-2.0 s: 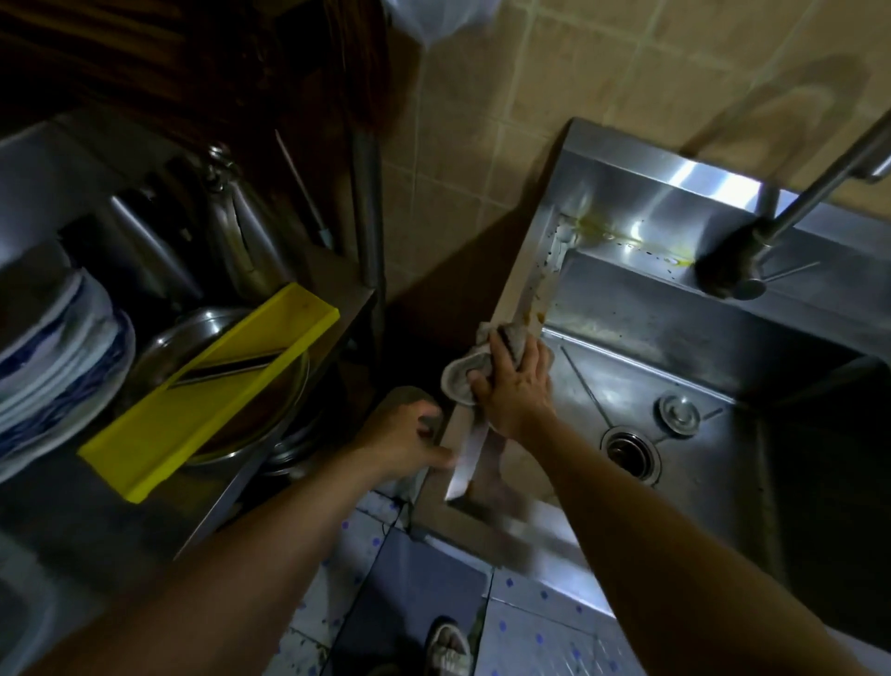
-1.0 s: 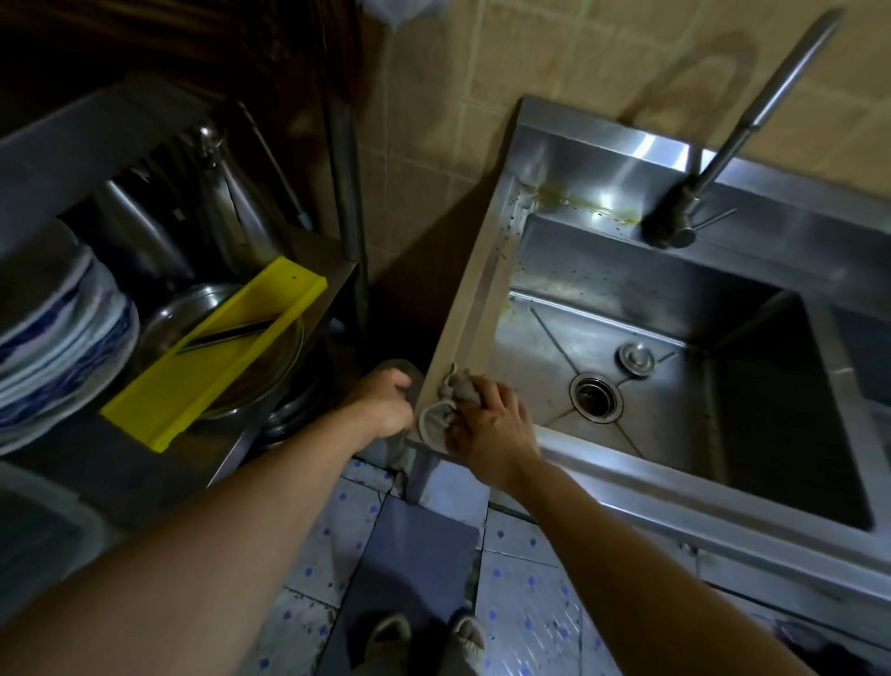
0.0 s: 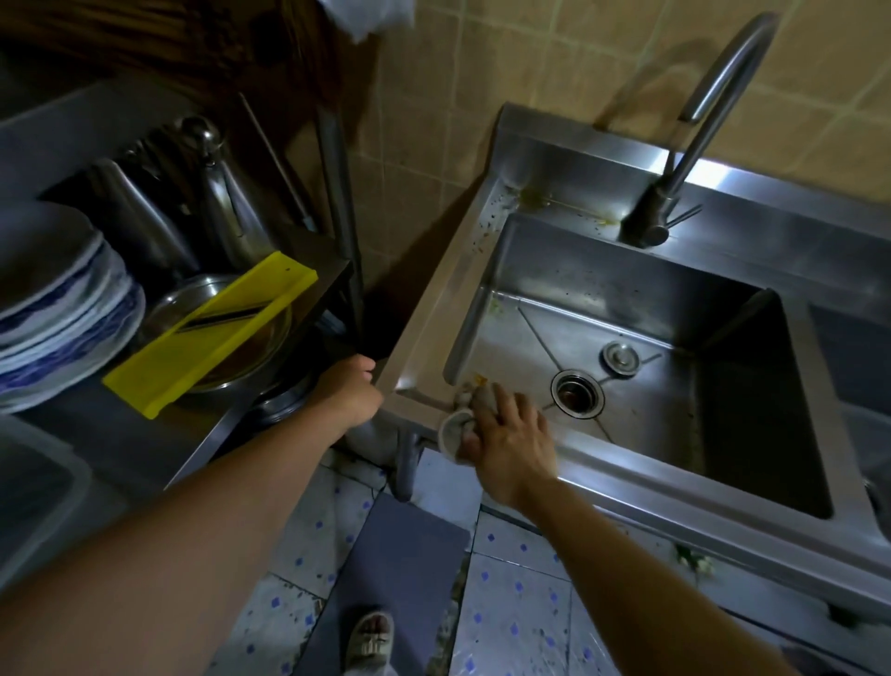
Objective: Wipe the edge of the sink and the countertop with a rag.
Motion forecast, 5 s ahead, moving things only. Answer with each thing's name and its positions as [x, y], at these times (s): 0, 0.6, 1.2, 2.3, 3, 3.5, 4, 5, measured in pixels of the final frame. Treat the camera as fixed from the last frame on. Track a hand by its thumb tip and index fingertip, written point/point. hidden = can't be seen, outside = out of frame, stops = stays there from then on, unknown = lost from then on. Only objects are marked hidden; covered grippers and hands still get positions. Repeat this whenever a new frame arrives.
grey-white rag: [469, 420] [421, 334] [434, 296] [462, 248] [484, 188] [510, 171] [504, 179] [588, 211]
left hand: [378, 395]/[370, 361] [391, 376]/[390, 365] [426, 333]/[411, 320] [453, 287]/[437, 280] [479, 243]/[459, 237] [491, 221]/[467, 208] [486, 215]/[473, 199] [485, 217]/[469, 196]
right hand: [463, 427]/[474, 385] [417, 340]/[431, 301] [428, 297]/[448, 264] [453, 255]/[470, 226] [479, 192]/[498, 171] [516, 174]/[515, 158] [496, 197]/[496, 174] [579, 212]/[589, 207]

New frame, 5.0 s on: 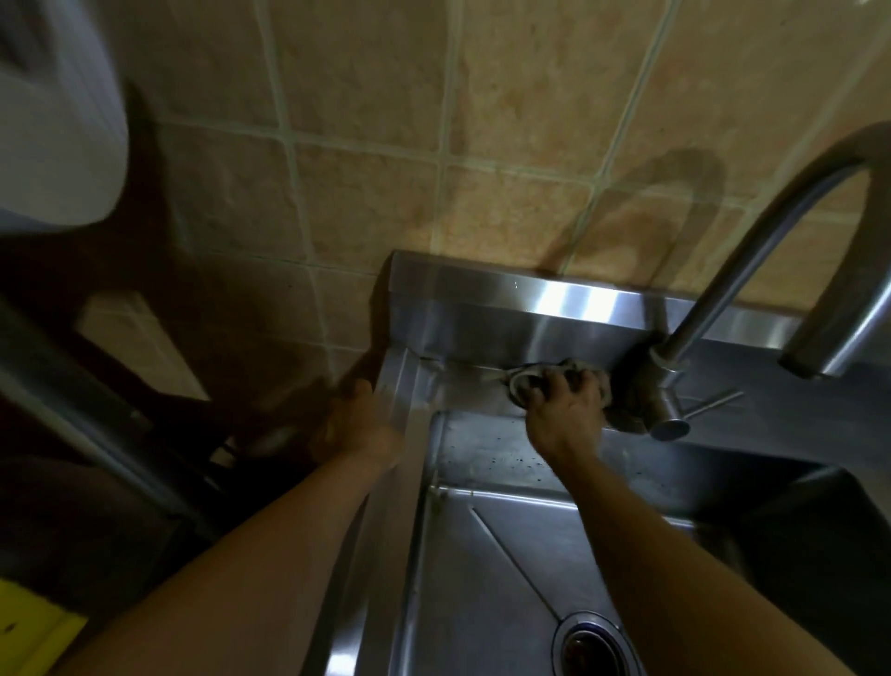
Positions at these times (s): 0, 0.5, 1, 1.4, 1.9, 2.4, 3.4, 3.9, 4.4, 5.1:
grey-white rag: [547, 382] [474, 386] [482, 389] [554, 401] [560, 434] [569, 393] [429, 379] [549, 388] [408, 396] [401, 423]
left hand: [391, 427]/[362, 390] [394, 427]/[367, 392] [392, 426]/[363, 389] [392, 429]/[365, 389] [392, 422]/[364, 389] [392, 429]/[363, 384] [398, 426]/[364, 381] [397, 420]/[365, 386] [401, 424]/[369, 390] [394, 445]/[368, 414]
right hand: [536, 388]/[546, 372] [466, 404]/[475, 365] [467, 402]/[482, 372] [543, 413]/[568, 378] [585, 423]/[594, 413] [573, 405]/[583, 370] [427, 410]/[430, 360] [550, 409]/[563, 372] [403, 421]/[403, 381] [394, 440]/[392, 401]

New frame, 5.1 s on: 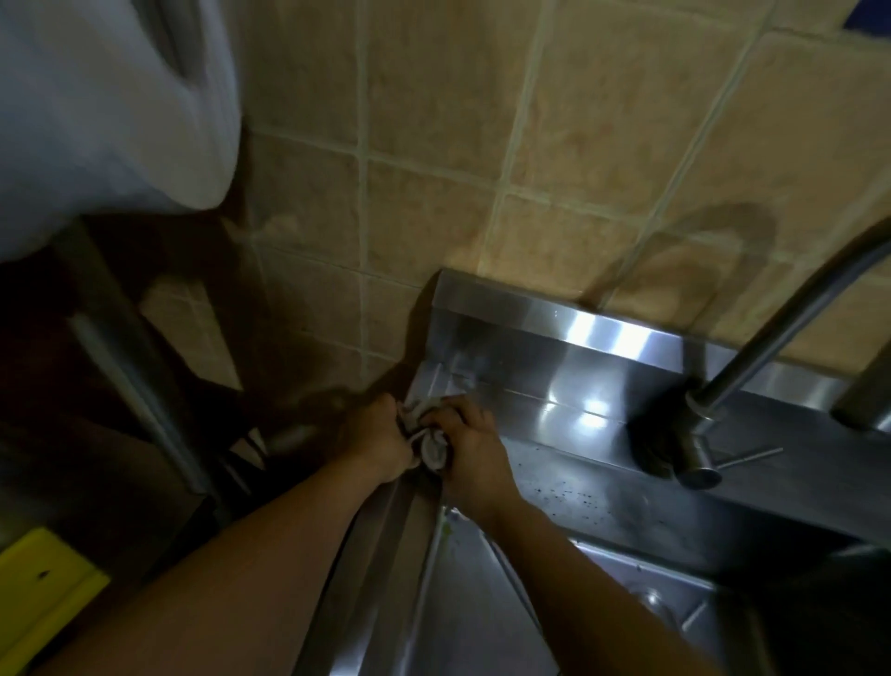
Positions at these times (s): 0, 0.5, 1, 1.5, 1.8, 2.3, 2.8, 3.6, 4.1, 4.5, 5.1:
grey-white rag: [427, 432] [454, 297] [666, 341] [475, 337] [575, 389] [600, 428] [626, 332] [491, 302] [650, 341] [466, 284] [471, 348]
left hand: [418, 453]/[396, 420] [428, 429]/[396, 391] [427, 432]/[398, 397] [427, 428]/[398, 381] [427, 427]/[400, 388] [419, 439]/[403, 406] [415, 456]/[401, 411] [419, 434]/[405, 419] [415, 426]/[406, 412] [416, 431]/[403, 419] [416, 436]/[403, 409]
right hand: [418, 448]/[421, 410] [444, 330]/[438, 284] [646, 362]/[677, 337] [473, 383]/[455, 339] [570, 430]/[556, 384] [620, 452]/[611, 403] [626, 341]/[639, 306] [478, 336]/[477, 288] [627, 380]/[659, 341] [453, 324]/[453, 281] [465, 383]/[450, 347]

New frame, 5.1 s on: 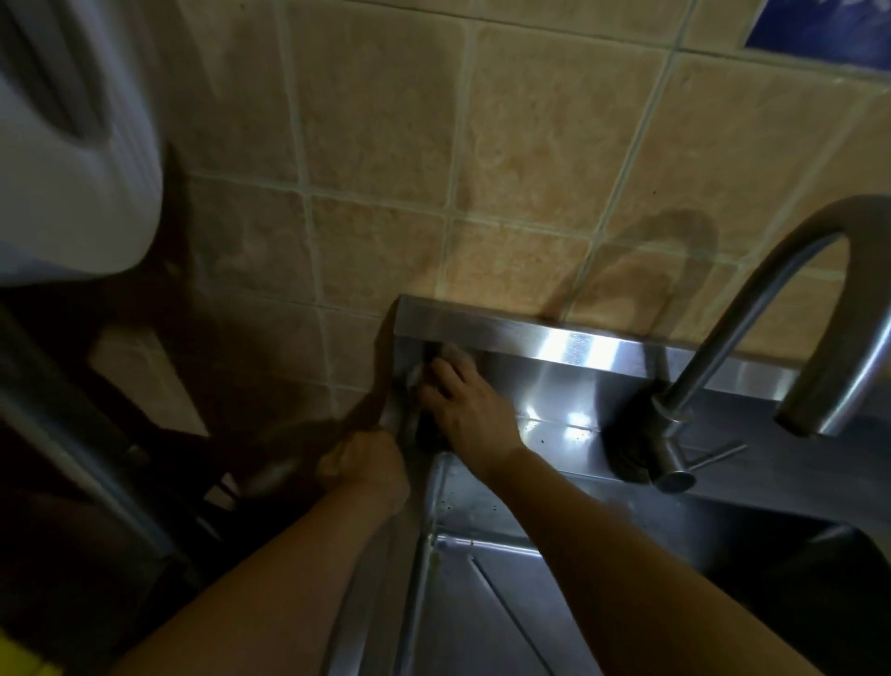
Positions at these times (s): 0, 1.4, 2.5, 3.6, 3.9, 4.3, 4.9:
grey-white rag: [439, 374] [492, 582] [427, 541] [418, 619] [402, 638] outside outside
left hand: [389, 471]/[374, 442] [353, 613]/[384, 551] [368, 618]/[376, 542] [368, 608]/[378, 541] [361, 609]/[377, 540] stops
right hand: [436, 410]/[417, 374] [495, 567]/[499, 544] [422, 560]/[418, 541] [417, 631]/[396, 606] [401, 652]/[399, 611] outside/[402, 642] outside/[390, 664]

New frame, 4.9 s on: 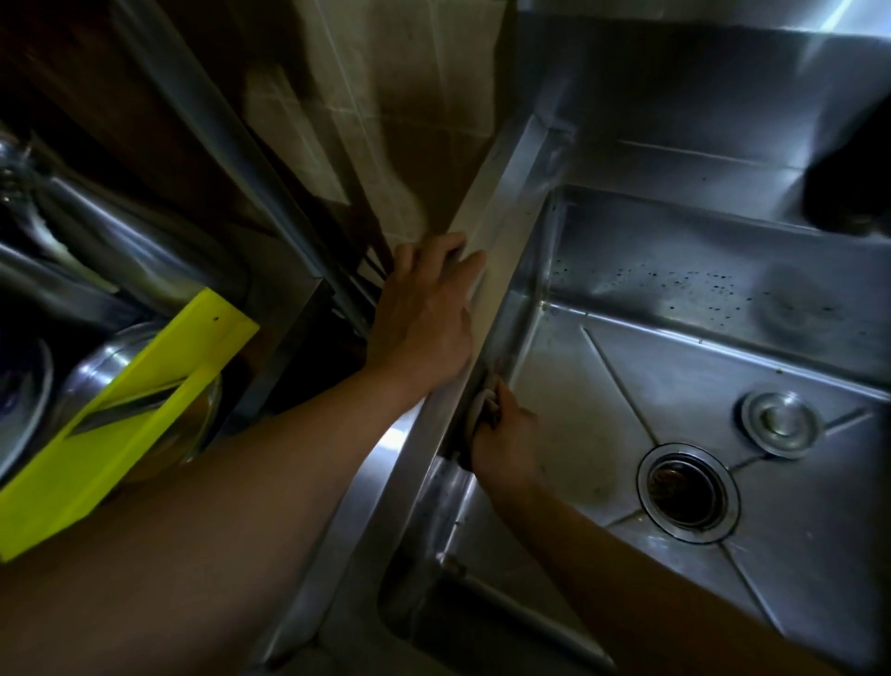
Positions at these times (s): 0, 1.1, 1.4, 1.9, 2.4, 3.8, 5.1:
grey-white rag: [483, 410] [467, 446] [482, 457] [451, 479] [462, 504] [444, 551] [542, 302]
left hand: [458, 303]/[478, 250] [406, 436]/[416, 363] [406, 435]/[415, 364] [403, 437]/[416, 368] [398, 437]/[412, 373] [360, 516]/[362, 430] [466, 312]/[471, 252]
right hand: [485, 417]/[489, 376] [461, 445]/[459, 435] [470, 470]/[485, 449] [439, 493]/[457, 448] [433, 500]/[444, 480] [437, 515]/[447, 516] [540, 321]/[546, 296]

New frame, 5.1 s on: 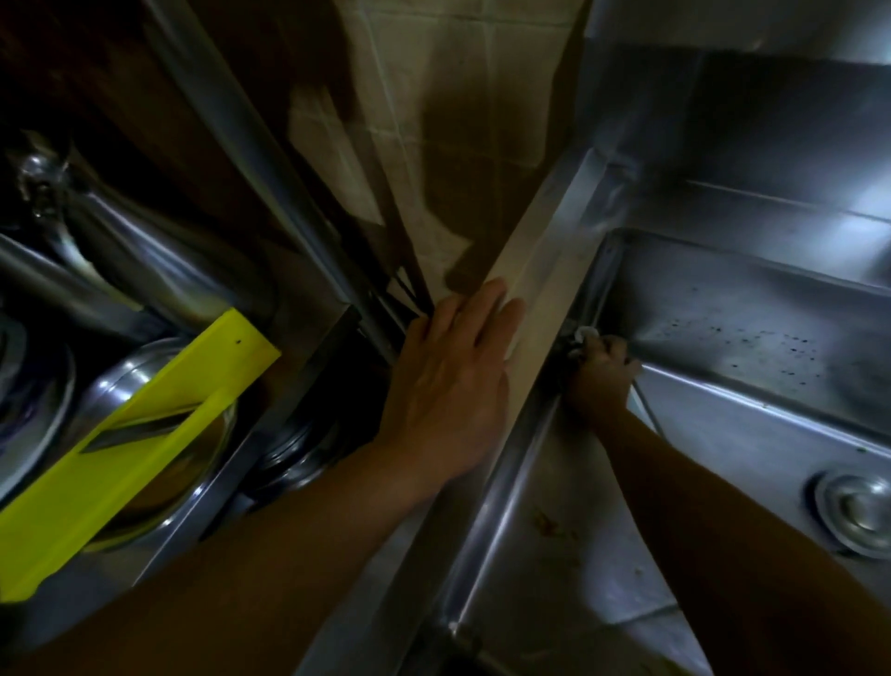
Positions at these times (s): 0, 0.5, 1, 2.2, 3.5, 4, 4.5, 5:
grey-white rag: [582, 344] [532, 458] [477, 630] [564, 527] [618, 266] [810, 325] [631, 265] [821, 374]
left hand: [503, 366]/[514, 298] [497, 365]/[514, 299] [491, 365]/[508, 302] [500, 365]/[515, 300] [593, 249]/[611, 209] [587, 245]/[606, 214] [593, 238]/[613, 204] [593, 240]/[607, 210]
right hand: [579, 365]/[586, 338] [523, 464]/[538, 427] [470, 636]/[452, 623] [562, 546]/[540, 508] [610, 284]/[627, 261] [805, 349]/[839, 323] [631, 262]/[634, 262] [795, 381]/[839, 370]

